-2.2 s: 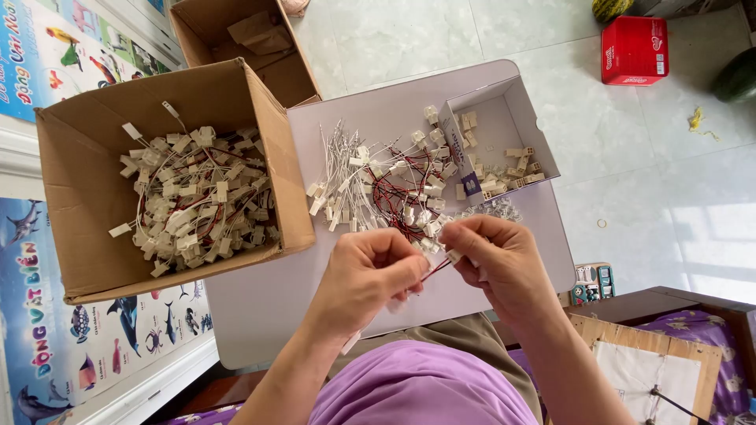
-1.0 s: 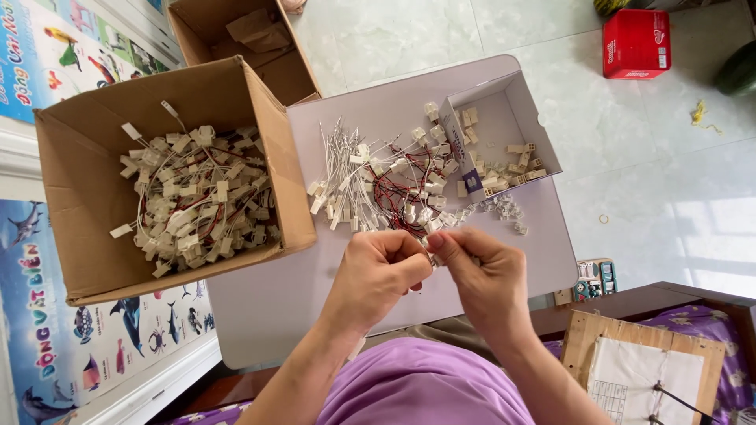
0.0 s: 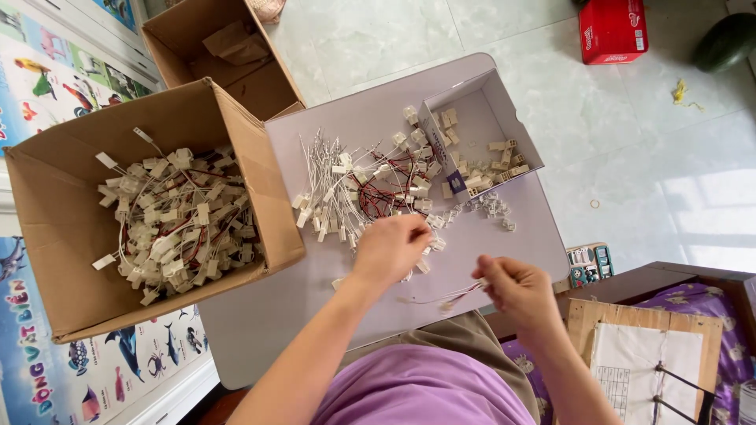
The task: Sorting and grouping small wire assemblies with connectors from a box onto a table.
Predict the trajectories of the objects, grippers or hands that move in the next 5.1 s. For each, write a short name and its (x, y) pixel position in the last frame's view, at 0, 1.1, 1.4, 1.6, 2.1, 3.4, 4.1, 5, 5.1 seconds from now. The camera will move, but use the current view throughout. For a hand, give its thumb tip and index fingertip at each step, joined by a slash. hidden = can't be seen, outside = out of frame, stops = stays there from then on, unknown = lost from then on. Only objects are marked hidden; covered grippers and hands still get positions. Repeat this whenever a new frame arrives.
wire assembly with red, black and white leads: (458, 295) (447, 286) (450, 298) (444, 298) (431, 286) (331, 224) hidden hidden hidden
red-black wire with white connector: hidden hidden hidden hidden hidden hidden (397, 259) (405, 271) (407, 280)
left hand: (431, 237)/(427, 235) (454, 243)/(450, 242) (448, 257)/(455, 243) (446, 261)/(452, 249) (436, 255)/(435, 238) (324, 246)/(327, 241) (389, 267)/(389, 267) (402, 277)/(410, 275) (400, 272)/(407, 268)
right hand: (485, 260)/(475, 278) (470, 239)/(456, 249) (467, 242)/(459, 262) (462, 242)/(452, 261) (451, 241)/(440, 249) (430, 244)/(419, 248) (399, 271)/(411, 275) (432, 272)/(414, 298) (418, 283)/(402, 299)

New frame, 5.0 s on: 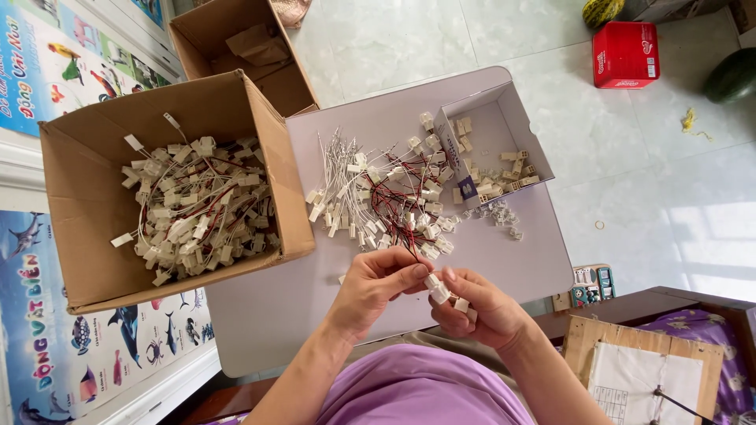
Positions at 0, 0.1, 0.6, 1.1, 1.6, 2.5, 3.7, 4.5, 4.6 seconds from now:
red-black wire with white connector: (423, 266) (424, 275) (419, 283) (417, 295) (409, 308) (395, 302) (417, 290) (440, 305) (439, 306)
cream connector housing: (462, 305) (462, 312) (452, 318) hidden hidden (442, 258) (441, 270) (461, 291) (459, 289)
left hand: (421, 271)/(428, 270) (420, 265)/(426, 262) (413, 246)/(422, 242) (428, 260)/(437, 263) (433, 274)/(440, 280) (424, 270)/(427, 278) (430, 275)/(430, 285) (413, 291)/(409, 288) (410, 287)/(407, 285)
right hand: (449, 269)/(430, 294) (435, 279)/(417, 295) (427, 289)/(414, 315) (459, 249)/(454, 256) (449, 258)/(447, 271) (446, 269)/(435, 262) (457, 266)/(443, 261) (462, 276)/(453, 284) (458, 279)/(453, 287)

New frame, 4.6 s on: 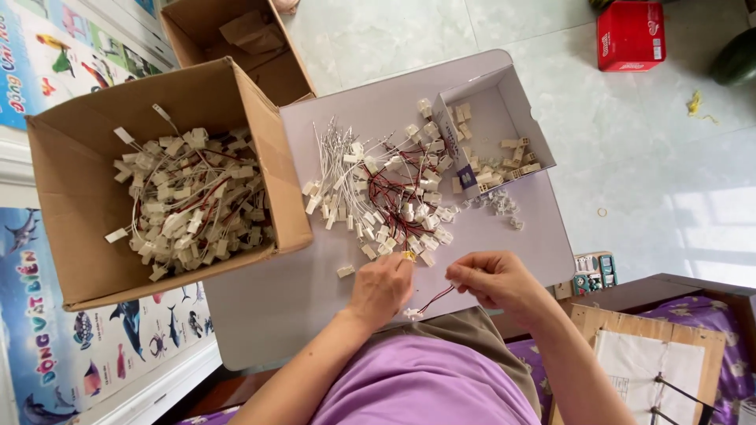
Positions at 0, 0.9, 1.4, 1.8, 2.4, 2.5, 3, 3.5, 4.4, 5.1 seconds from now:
red-black wire with white connector: (436, 296) (421, 281) (427, 270) (436, 255) (444, 267) (440, 268) (435, 254) (406, 300) (432, 276) (429, 274)
white wire with flat connector: hidden hidden hidden hidden hidden hidden (422, 216) (400, 237) (374, 305) (345, 322)
cream connector housing: (456, 279) (440, 264) (439, 266) hidden hidden hidden hidden hidden (448, 265) (447, 265)
left hand: (407, 278)/(404, 277) (427, 258)/(427, 246) (425, 256)/(426, 242) (432, 263)/(433, 246) (443, 271)/(441, 258) (436, 251)/(438, 243) (426, 230)/(436, 222) (396, 212)/(404, 215) (427, 260)/(434, 272) (412, 270)/(416, 283)
right hand: (454, 269)/(449, 277) (445, 245)/(438, 254) (445, 242)/(437, 257) (455, 236)/(452, 245) (456, 248)/(459, 261) (463, 248)/(461, 265) (447, 236)/(433, 242) (413, 273)/(412, 277) (447, 240)/(434, 246) (453, 241)/(441, 255)

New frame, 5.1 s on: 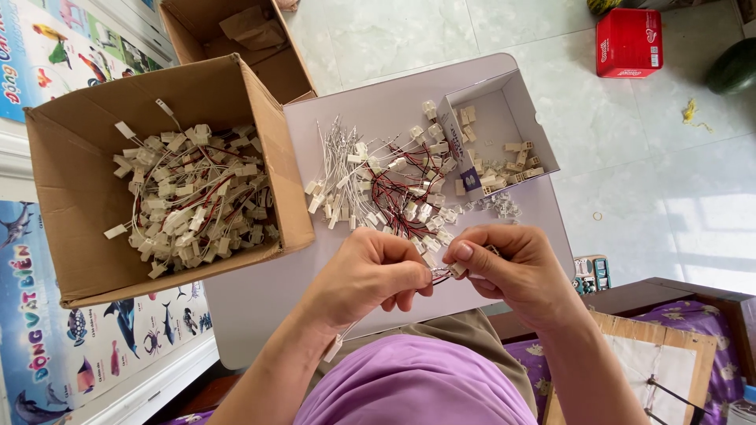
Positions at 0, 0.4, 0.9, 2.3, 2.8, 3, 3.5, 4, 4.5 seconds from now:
red-black wire with white connector: (439, 279) (440, 278) (439, 268) (435, 286) (409, 281) (417, 269) (419, 268) (423, 261) (414, 258)
white wire with flat connector: (354, 325) (355, 325) (356, 338) (412, 296) hidden hidden hidden hidden hidden
left hand: (423, 274)/(427, 287) (422, 272)/(425, 287) (434, 272)/(436, 290) (374, 273)/(372, 270) (389, 255)/(398, 244) (404, 261)/(415, 247) (410, 267)/(421, 249) (417, 268)/(422, 243) (405, 266)/(411, 246)
right hand: (464, 246)/(450, 259) (463, 245)/(450, 259) (445, 254)/(436, 255) (448, 257)/(444, 271) (420, 256)/(416, 266) (429, 251)/(420, 256) (430, 253)/(422, 256) (435, 246)/(431, 248) (429, 253)/(421, 254)

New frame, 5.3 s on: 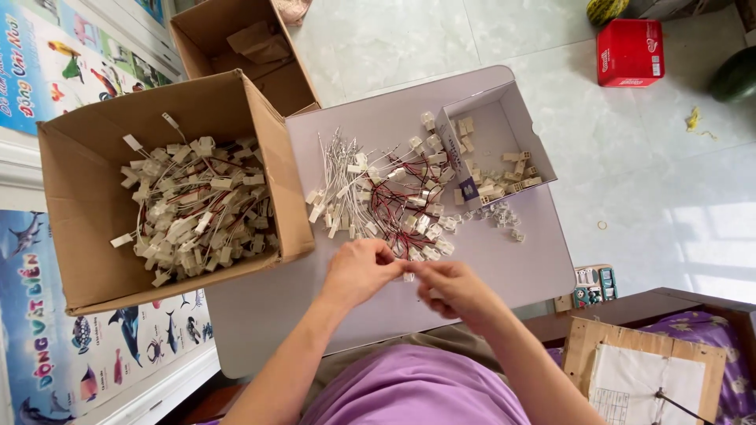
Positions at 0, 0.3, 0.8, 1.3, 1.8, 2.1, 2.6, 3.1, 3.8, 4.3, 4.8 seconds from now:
red-black wire with white connector: (405, 269) (416, 266) (430, 266) (416, 261) (416, 281) (407, 303) (389, 314) (392, 324) (410, 305) (398, 309) (412, 277)
cream connector housing: hidden hidden (458, 290) hidden hidden hidden (447, 266) (453, 275) (442, 261) (424, 269) (421, 269)
cream connector housing: hidden hidden (470, 303) (445, 320) (454, 307) (460, 299) (470, 285) (479, 276) (472, 289) (464, 273) (459, 274)
left hand: (402, 261)/(387, 263) (389, 239)/(395, 258) (396, 254)/(413, 255) (409, 247)/(420, 249) (423, 260)/(433, 268) (430, 268)/(435, 278) (413, 271)/(419, 280) (424, 292)/(424, 302) (423, 294)/(420, 305) (412, 285)/(410, 299) (408, 272)/(410, 283)
right hand: (417, 266)/(405, 277) (424, 278)/(407, 297) (448, 269)/(434, 291) (418, 286)/(410, 309) (452, 243)/(438, 247) (439, 250)/(438, 258) (460, 261)/(435, 242) (452, 280)/(440, 269) (454, 255)/(436, 246) (432, 263)/(423, 264) (429, 259)/(417, 261)

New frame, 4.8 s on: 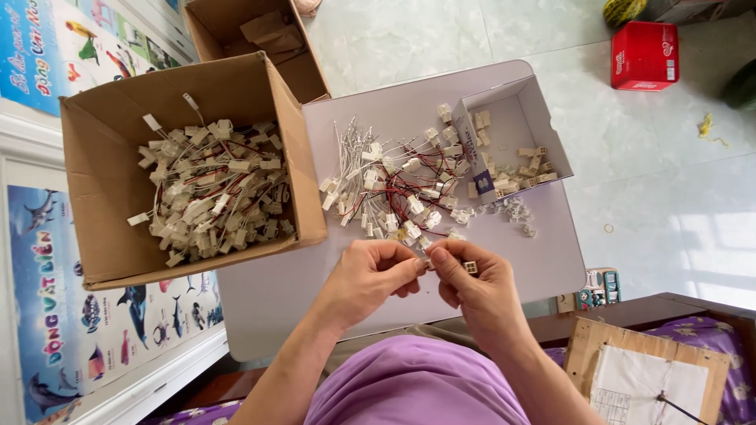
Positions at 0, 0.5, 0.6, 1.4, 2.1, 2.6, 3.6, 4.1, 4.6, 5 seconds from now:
red-black wire with white connector: (423, 269) (456, 285) (456, 286) (435, 271) (434, 255) (425, 282) (426, 267) (404, 290) (406, 325) (426, 268)
white wire with flat connector: hidden hidden hidden hidden hidden (354, 170) (422, 239) (414, 232) (392, 244) (423, 244)
cream connector housing: (431, 262) (482, 268) (482, 269) hidden hidden (448, 259) (432, 268) (422, 278) hidden hidden
cream connector housing: (470, 268) hidden hidden hidden hidden hidden hidden (446, 265) (433, 293) (488, 253)
left hand: (419, 264)/(421, 275) (429, 269)/(413, 265) (426, 267)/(411, 262) (427, 272)/(430, 263) (434, 263)/(434, 249) (346, 185)/(348, 171) (409, 257)/(412, 241) (401, 244)/(404, 239) (389, 219)/(398, 217) (414, 237)/(426, 238)
right hand: (440, 252)/(428, 254) (488, 250)/(478, 256) (485, 253)/(476, 261) (447, 260)/(437, 261) (448, 246)/(449, 254) (451, 236)/(439, 251) (432, 242)/(421, 253) (416, 254)/(402, 243) (402, 294)/(391, 297) (450, 240)/(438, 229)

